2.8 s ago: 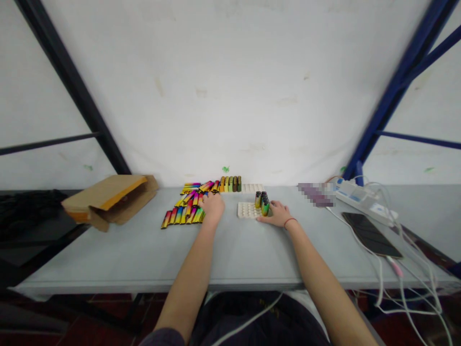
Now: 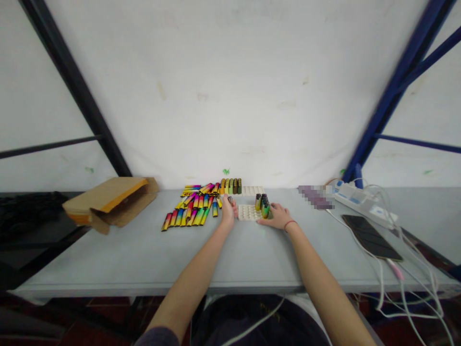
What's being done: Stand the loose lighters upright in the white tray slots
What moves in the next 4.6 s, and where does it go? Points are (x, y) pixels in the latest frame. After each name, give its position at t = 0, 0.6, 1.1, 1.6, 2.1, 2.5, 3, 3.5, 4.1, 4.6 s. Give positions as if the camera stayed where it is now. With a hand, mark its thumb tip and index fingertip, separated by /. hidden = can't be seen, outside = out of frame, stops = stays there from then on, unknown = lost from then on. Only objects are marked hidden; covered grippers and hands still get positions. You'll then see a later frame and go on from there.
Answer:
gold gradient lighter: (230, 203) (231, 202) (253, 203) (257, 206) stops
blue and yellow lighter: (215, 209) (215, 209) (215, 209) (215, 209) (219, 203) (222, 200) (226, 195) (229, 200) stops
left hand: (227, 193)/(232, 205) (228, 194)/(235, 202) (254, 203)/(256, 200) (256, 206)/(258, 200) (223, 201)/(223, 198) (216, 207)/(218, 207) (228, 196)/(230, 195) (226, 186)/(233, 199) (225, 192)/(229, 200) (221, 187)/(230, 199)

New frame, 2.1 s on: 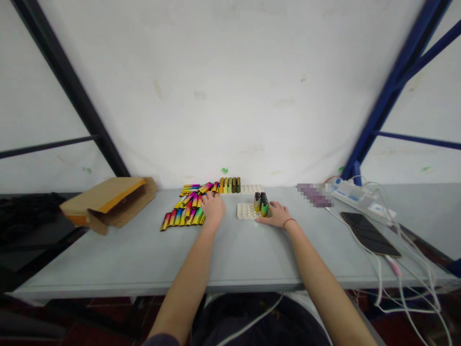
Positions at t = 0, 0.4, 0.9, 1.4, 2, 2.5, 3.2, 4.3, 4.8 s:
blue and yellow lighter: (217, 203) (220, 199) (224, 194) (228, 199) (227, 199) (225, 199) (229, 200) (257, 204) (258, 207)
left hand: (221, 200)/(221, 197) (214, 206)/(217, 206) (226, 195)/(228, 194) (224, 185)/(231, 198) (223, 192)/(227, 199) (219, 186)/(228, 198) (226, 192)/(231, 200) (256, 205)/(258, 200) (225, 202)/(225, 204)

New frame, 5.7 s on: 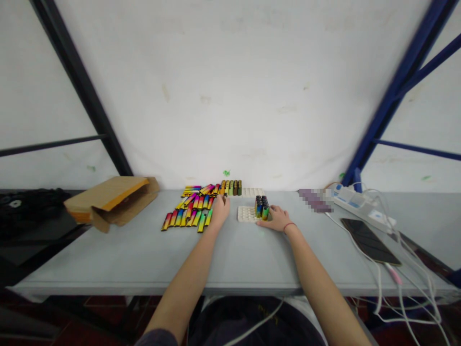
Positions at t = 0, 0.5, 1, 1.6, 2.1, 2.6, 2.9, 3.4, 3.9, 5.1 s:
orange-yellow lighter: (224, 199) (234, 203) (231, 205) (229, 202) (229, 202) (237, 205) (254, 209) (259, 213) stops
green and yellow lighter: (209, 218) (209, 218) (209, 218) (209, 218) (209, 218) (209, 218) (209, 218) (209, 218) (209, 218) (228, 207)
left hand: (227, 198)/(228, 199) (232, 192)/(235, 202) (229, 194)/(232, 205) (225, 191)/(232, 203) (225, 194)/(230, 203) (235, 194)/(237, 199) (256, 205)/(256, 203) (259, 211)/(260, 206) (236, 209)/(236, 203) (226, 213)/(226, 210)

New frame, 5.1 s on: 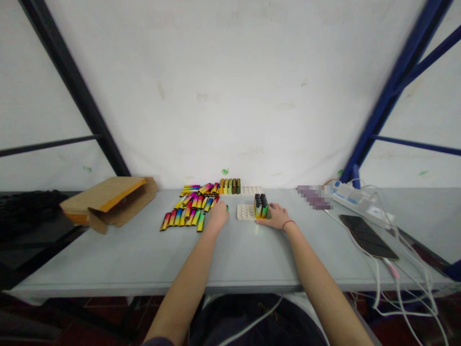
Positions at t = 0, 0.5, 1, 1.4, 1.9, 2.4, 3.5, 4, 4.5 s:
green and yellow lighter: (226, 207) (232, 197) (231, 200) (227, 200) (227, 202) (229, 200) (248, 203) stops
left hand: (225, 212)/(225, 209) (238, 195)/(236, 199) (228, 189)/(233, 202) (224, 193)/(228, 202) (225, 192)/(229, 203) (227, 191)/(231, 199) (247, 202)/(248, 196) (237, 204)/(236, 200) (239, 212)/(235, 210)

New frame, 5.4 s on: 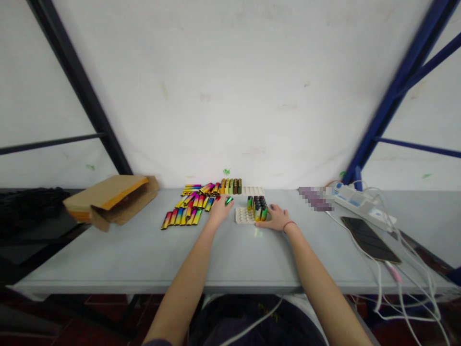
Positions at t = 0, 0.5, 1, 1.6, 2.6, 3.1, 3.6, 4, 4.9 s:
green and yellow lighter: (228, 201) (230, 197) (225, 198) (222, 196) (232, 197) (248, 204) (250, 206) stops
red and yellow lighter: (216, 200) (216, 200) (216, 200) (216, 200) (216, 200) (216, 200) (216, 200) (217, 199) (225, 206)
left hand: (231, 203)/(230, 200) (235, 194)/(234, 199) (227, 196)/(230, 197) (225, 192)/(226, 197) (236, 195)/(235, 194) (249, 204)/(251, 201) (248, 205)/(251, 200) (220, 203)/(220, 203) (228, 196)/(229, 199)

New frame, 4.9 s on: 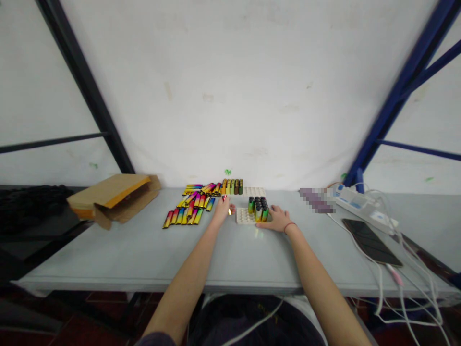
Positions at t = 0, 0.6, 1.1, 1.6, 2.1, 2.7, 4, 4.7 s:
red and yellow lighter: (227, 206) (225, 202) (224, 200) (230, 198) (236, 196) (250, 205) stops
blue and yellow lighter: (211, 204) (211, 204) (211, 204) (211, 204) (211, 204) (211, 204) hidden (227, 200)
left hand: (229, 196)/(230, 199) (223, 192)/(226, 202) (220, 194)/(225, 201) unknown

